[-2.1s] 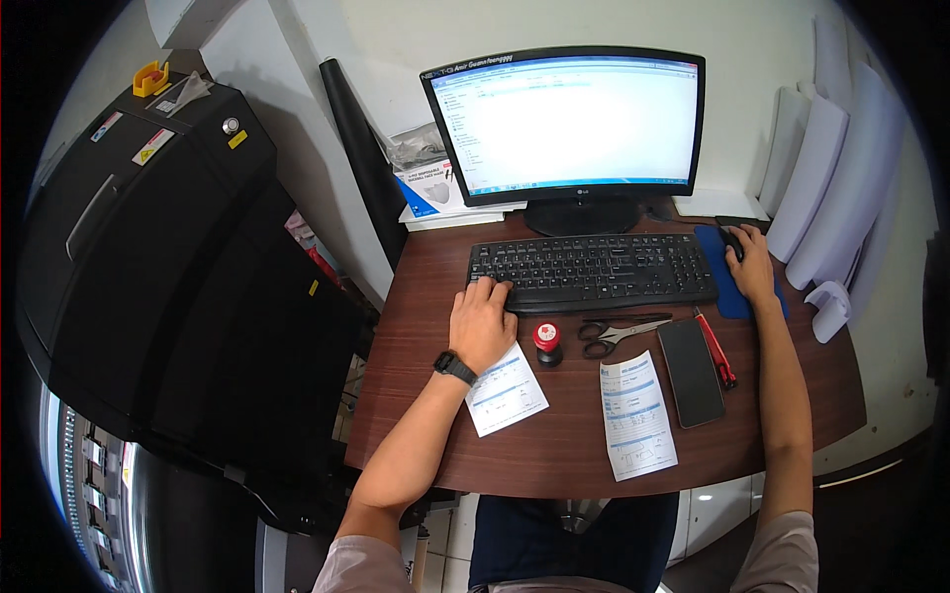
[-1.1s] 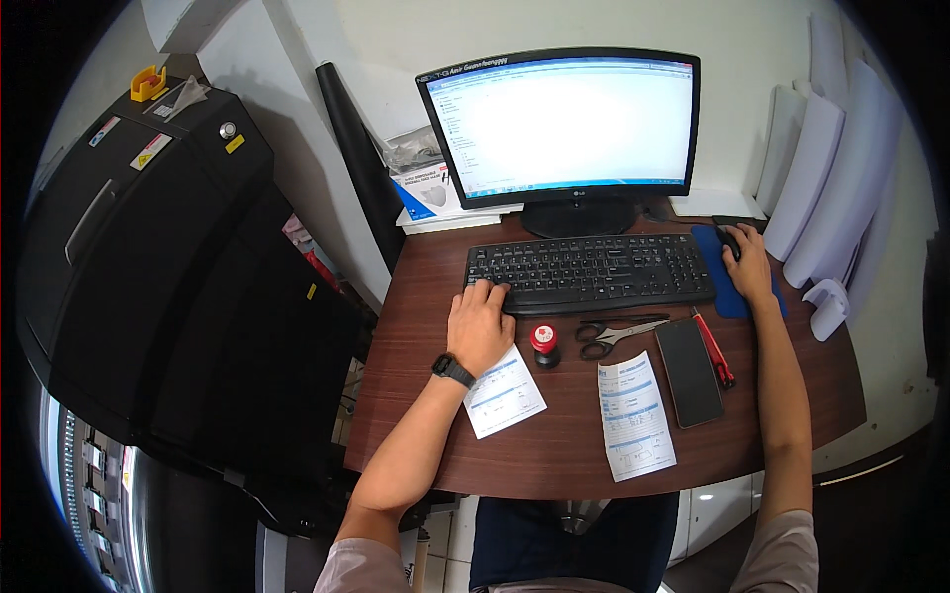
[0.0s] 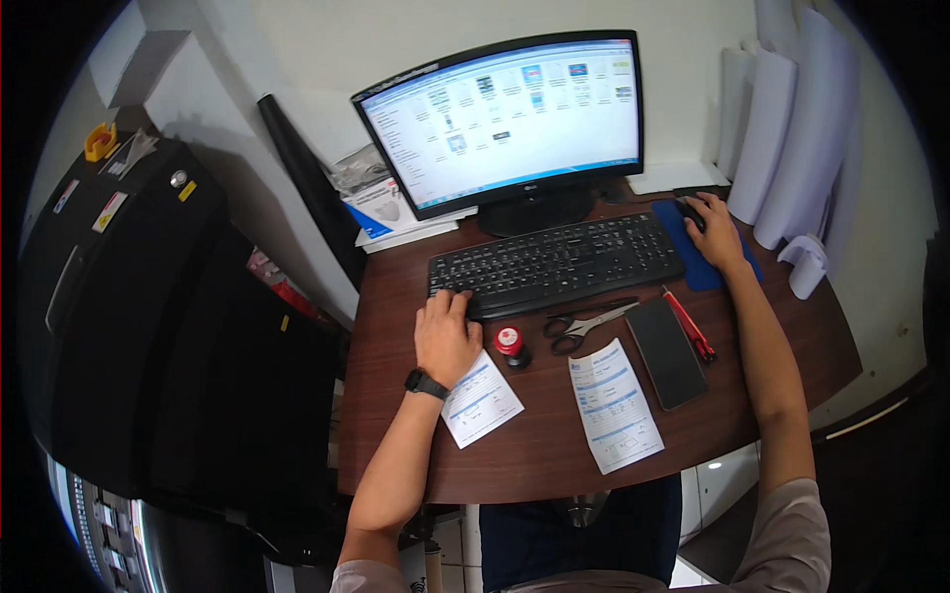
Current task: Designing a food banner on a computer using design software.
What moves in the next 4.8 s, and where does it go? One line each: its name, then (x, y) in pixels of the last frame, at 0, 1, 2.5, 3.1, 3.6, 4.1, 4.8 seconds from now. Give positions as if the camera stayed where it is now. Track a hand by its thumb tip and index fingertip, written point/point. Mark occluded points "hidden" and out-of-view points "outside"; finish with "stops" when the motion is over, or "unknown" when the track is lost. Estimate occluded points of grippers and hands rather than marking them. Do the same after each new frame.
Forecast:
left hand: (470, 323)/(470, 294) (486, 328)/(486, 290) (457, 303)/(448, 290) (465, 302)/(458, 288) (470, 302)/(464, 290) stops
right hand: (691, 221)/(690, 198) (696, 221)/(696, 199) (703, 219)/(715, 181) (704, 205)/(727, 189) (693, 214)/(714, 189) (696, 223)/(702, 196) (695, 223)/(693, 197)

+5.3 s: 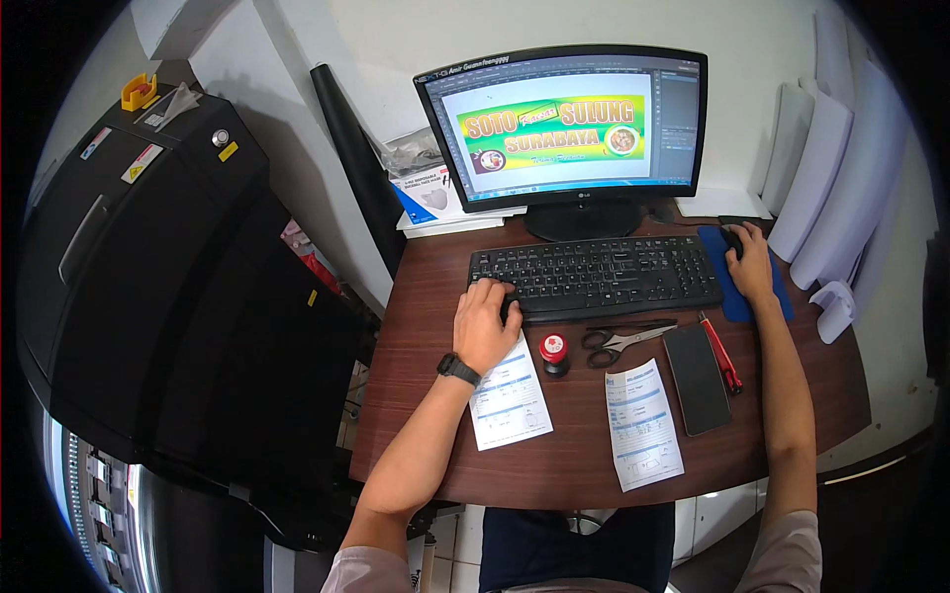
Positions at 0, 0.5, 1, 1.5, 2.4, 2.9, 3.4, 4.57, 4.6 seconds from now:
left hand: (512, 305)/(509, 291) (499, 302)/(500, 290) (489, 307)/(501, 300) (499, 305)/(504, 306) (488, 296)/(490, 285) (499, 299)/(491, 285) (522, 307)/(513, 280) (553, 302)/(560, 281) (552, 302)/(560, 281)
right hand: (734, 250)/(734, 226) (733, 248)/(734, 225) (645, 257)/(643, 237) (578, 283)/(577, 266) (732, 250)/(738, 236) (731, 243)/(740, 220) stops

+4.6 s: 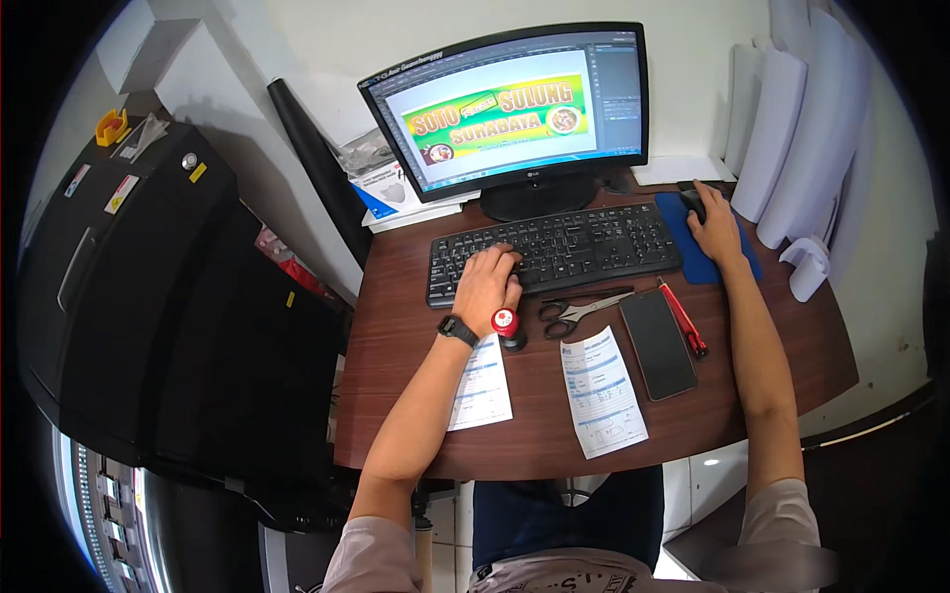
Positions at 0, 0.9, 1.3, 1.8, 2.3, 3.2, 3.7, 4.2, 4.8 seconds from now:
left hand: (511, 278)/(516, 258) (456, 301)/(457, 287) (458, 301)/(460, 283) (491, 287)/(498, 270) (498, 280)/(503, 261) (511, 284)/(515, 250) (512, 283)/(508, 246) stops
right hand: (693, 213)/(697, 180) (692, 210)/(698, 176) (692, 212)/(697, 179) (690, 211)/(696, 178) (692, 211)/(698, 178) (695, 212)/(700, 179) (695, 211)/(694, 187) (694, 212)/(695, 187) (679, 237)/(692, 191)

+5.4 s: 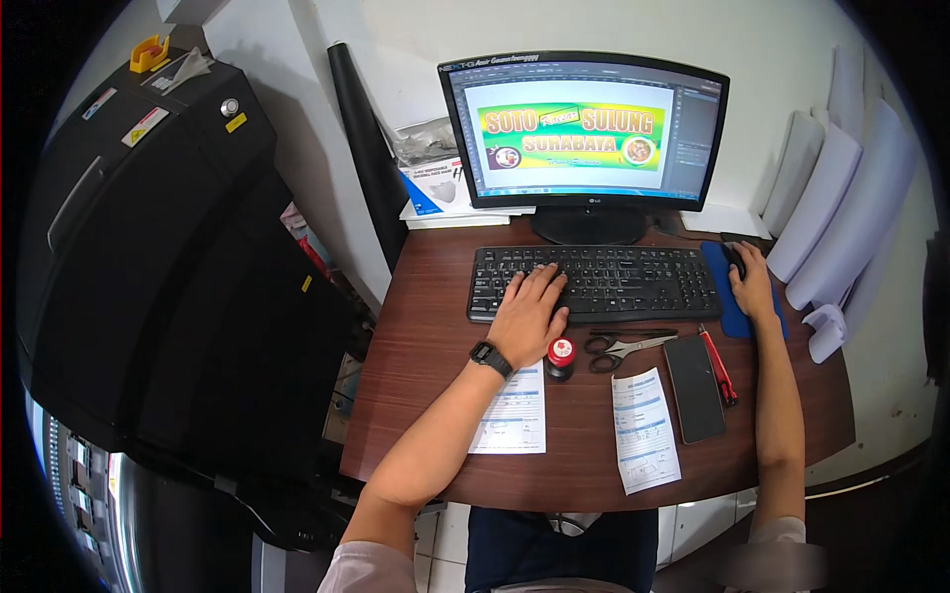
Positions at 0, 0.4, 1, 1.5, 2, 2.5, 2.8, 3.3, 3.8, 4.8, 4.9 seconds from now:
right hand: (736, 268)/(736, 243) (733, 266)/(736, 241) (733, 265)/(735, 240) (735, 266)/(736, 242) (736, 267)/(736, 243) (736, 268)/(736, 245) (735, 268)/(736, 245) (717, 285)/(733, 252) (735, 268)/(744, 241) stops

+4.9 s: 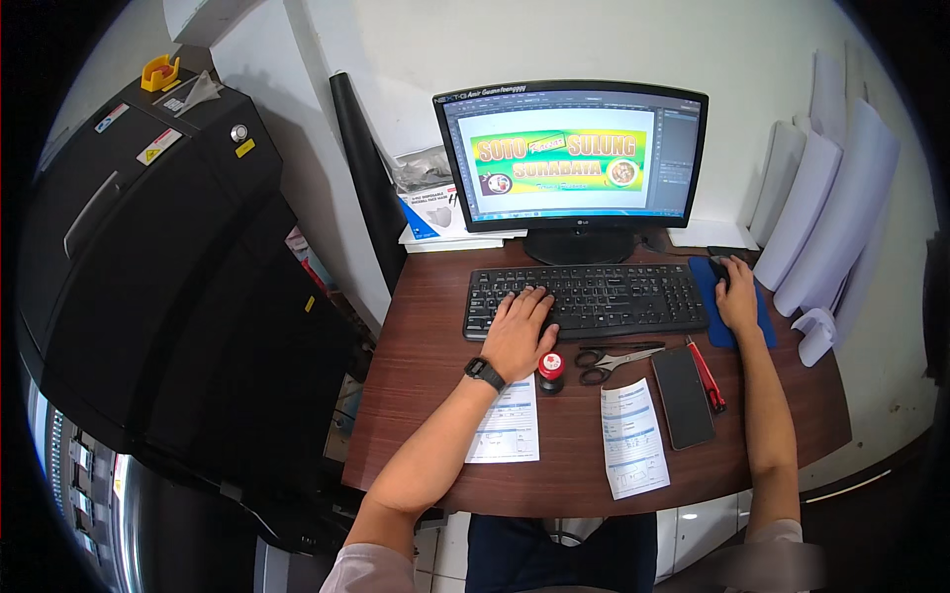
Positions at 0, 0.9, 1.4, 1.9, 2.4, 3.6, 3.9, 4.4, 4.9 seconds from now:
right hand: (724, 281)/(725, 258) (724, 280)/(725, 258) (723, 280)/(724, 257) (718, 276)/(724, 251) (684, 271)/(687, 248) (711, 325)/(712, 304) (709, 333)/(706, 315) (710, 336)/(704, 318) (727, 287)/(727, 276)

